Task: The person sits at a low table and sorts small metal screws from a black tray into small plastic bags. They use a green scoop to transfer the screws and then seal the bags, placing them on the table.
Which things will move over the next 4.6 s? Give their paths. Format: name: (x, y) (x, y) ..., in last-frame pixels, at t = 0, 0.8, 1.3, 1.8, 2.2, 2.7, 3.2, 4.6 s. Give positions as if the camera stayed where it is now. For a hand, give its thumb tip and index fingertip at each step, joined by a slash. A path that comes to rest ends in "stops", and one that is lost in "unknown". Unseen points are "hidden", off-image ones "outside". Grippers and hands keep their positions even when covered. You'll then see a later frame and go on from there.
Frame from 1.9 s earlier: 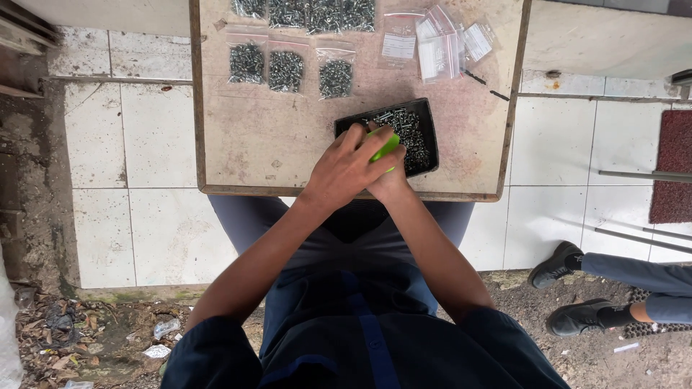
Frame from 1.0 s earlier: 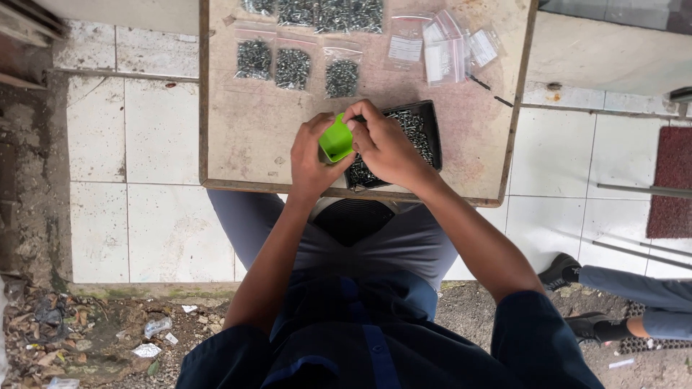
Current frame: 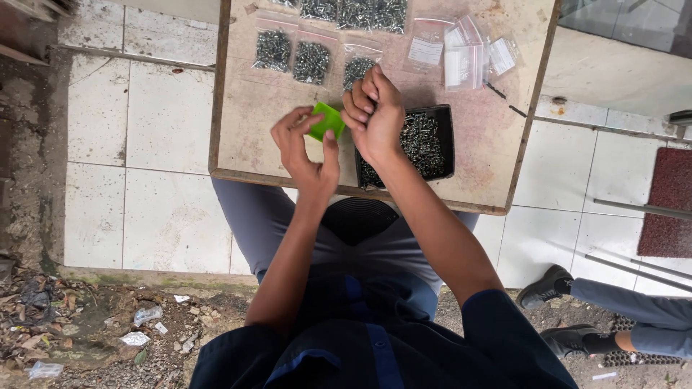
small green plastic scoop cup: (327, 122) (330, 129) (330, 133) (331, 139) stops
handful of small metal screws: (370, 106) (355, 98) (354, 105) (346, 111) stops
left hand: (328, 130)/(324, 117) (353, 147)/(321, 104) stops
right hand: (375, 69)/(373, 98) (356, 65)/(359, 91) (352, 73)/(358, 100) (334, 83)/(347, 109) stops

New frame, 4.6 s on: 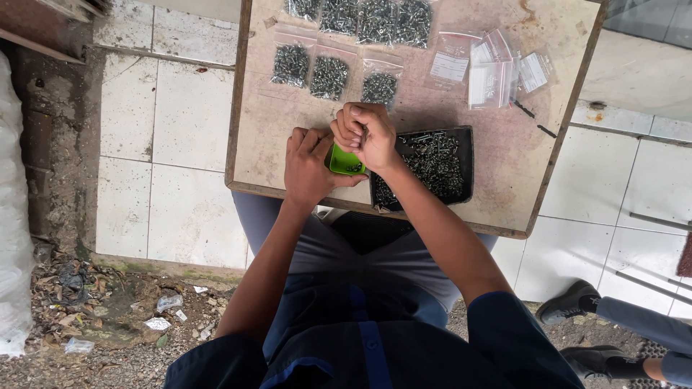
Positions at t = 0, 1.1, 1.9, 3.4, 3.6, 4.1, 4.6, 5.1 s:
left hand: (363, 170)/(337, 138) (360, 175)/(338, 142) (358, 176)/(338, 146) (351, 176)/(338, 149) (350, 176)/(339, 147) (350, 166)/(343, 143) (351, 169)/(342, 153) (351, 167)/(342, 149)

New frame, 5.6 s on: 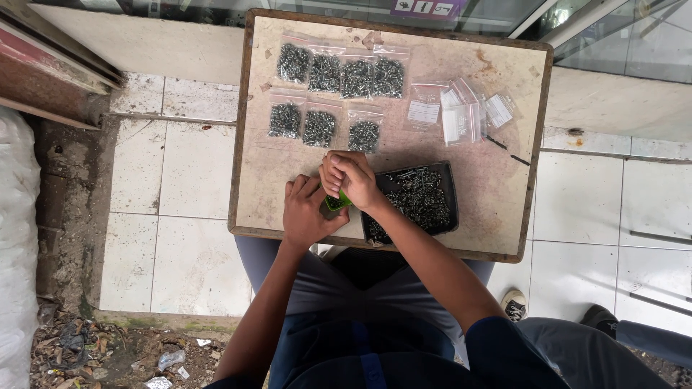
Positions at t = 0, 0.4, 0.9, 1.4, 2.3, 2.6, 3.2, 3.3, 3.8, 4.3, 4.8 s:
left hand: (344, 207)/(334, 195) (343, 206)/(334, 194) (344, 209)/(332, 197) (342, 208)/(331, 195) (345, 207)/(335, 192) (346, 205)/(331, 196) (348, 207)/(333, 196) (348, 207)/(333, 195) (346, 211)/(333, 196) (352, 206)/(336, 183) (347, 205)/(332, 177)
right hand: (330, 156)/(340, 176) (328, 161)/(339, 181) (323, 168)/(337, 187) (320, 170)/(335, 189) (322, 161)/(338, 187) (318, 169)/(329, 199) (326, 166)/(340, 194) stops

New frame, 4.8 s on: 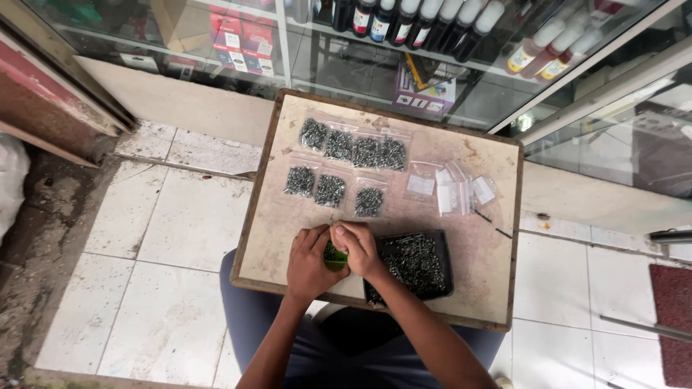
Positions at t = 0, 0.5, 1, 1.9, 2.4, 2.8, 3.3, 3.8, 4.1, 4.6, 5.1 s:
small green plastic scoop cup: (335, 254) (333, 256) (331, 257) (338, 243) (341, 235) (343, 236) (340, 244) (332, 249) (336, 246) (341, 239) (337, 235)
left hand: (347, 262)/(336, 235) (347, 258)/(335, 241) (344, 255)/(335, 237) (333, 246)/(334, 230) (342, 246)/(337, 229) (343, 249)/(338, 223) (349, 254)/(345, 222) (343, 255)/(337, 227) (344, 246)/(341, 226) (356, 253)/(344, 236) (346, 252)/(340, 225)
right hand: (338, 224)/(344, 248) (336, 221)/(335, 248) (335, 223)/(333, 249) (319, 241)/(330, 253) (321, 239)/(326, 255) (327, 240)/(327, 236) (347, 248)/(337, 234) (353, 261)/(328, 251) (352, 261)/(332, 253) (402, 272)/(395, 264) (400, 274)/(399, 269)

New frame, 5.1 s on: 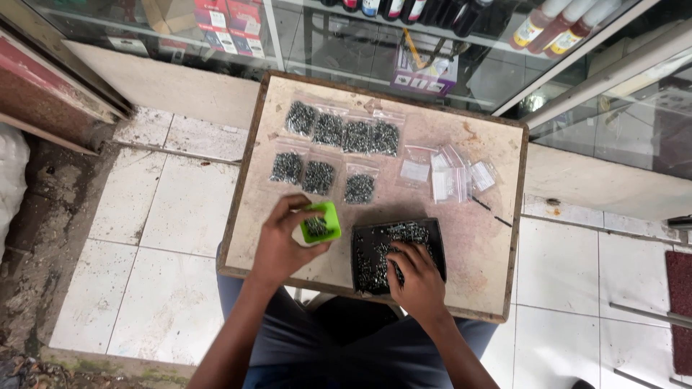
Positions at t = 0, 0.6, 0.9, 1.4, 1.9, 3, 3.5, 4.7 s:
small green plastic scoop cup: (320, 223) (352, 215) (334, 222) (331, 240) stops
handful of small metal screws: (316, 227) (345, 220) (329, 230) (328, 246) stops
left hand: (331, 241)/(323, 212) (355, 226)/(340, 204) (340, 240)/(323, 201) (339, 252)/(330, 221) stops
right hand: (389, 263)/(388, 257) (390, 259)/(389, 258) (390, 259)/(390, 258) (394, 261)/(391, 246) (390, 240)/(389, 234) (363, 302)/(354, 268) (365, 309)/(370, 284) (372, 238)/(385, 262)

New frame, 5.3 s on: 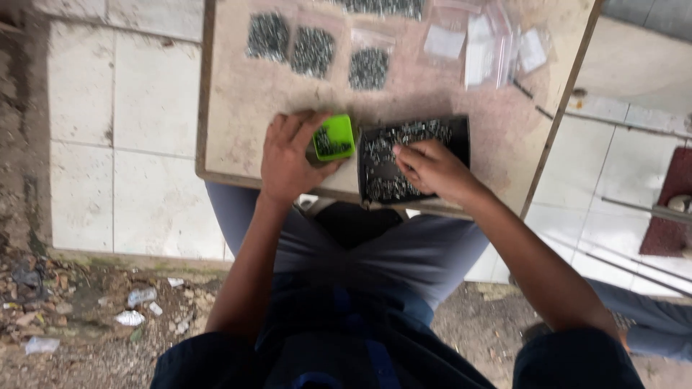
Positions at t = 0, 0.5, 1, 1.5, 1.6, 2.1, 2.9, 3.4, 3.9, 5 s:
handful of small metal screws: hidden (392, 146) (421, 165) hidden hidden hidden hidden hidden hidden hidden
left hand: (339, 160)/(330, 113) (322, 184)/(302, 179) (336, 159)/(324, 106) (338, 156)/(331, 115) (337, 155)/(330, 116) (337, 151)/(327, 121) (337, 157)/(332, 116) (339, 154)/(331, 114) (264, 151)/(230, 126) (334, 156)/(329, 118)
right hand: (398, 149)/(407, 175) (390, 145)/(408, 177) (414, 139)/(408, 149) (340, 123)/(339, 131) (333, 119)/(334, 126) (327, 128)/(326, 120) (349, 127)/(343, 122) (349, 132)/(339, 134) (365, 132)/(354, 129) (332, 124)/(330, 118)

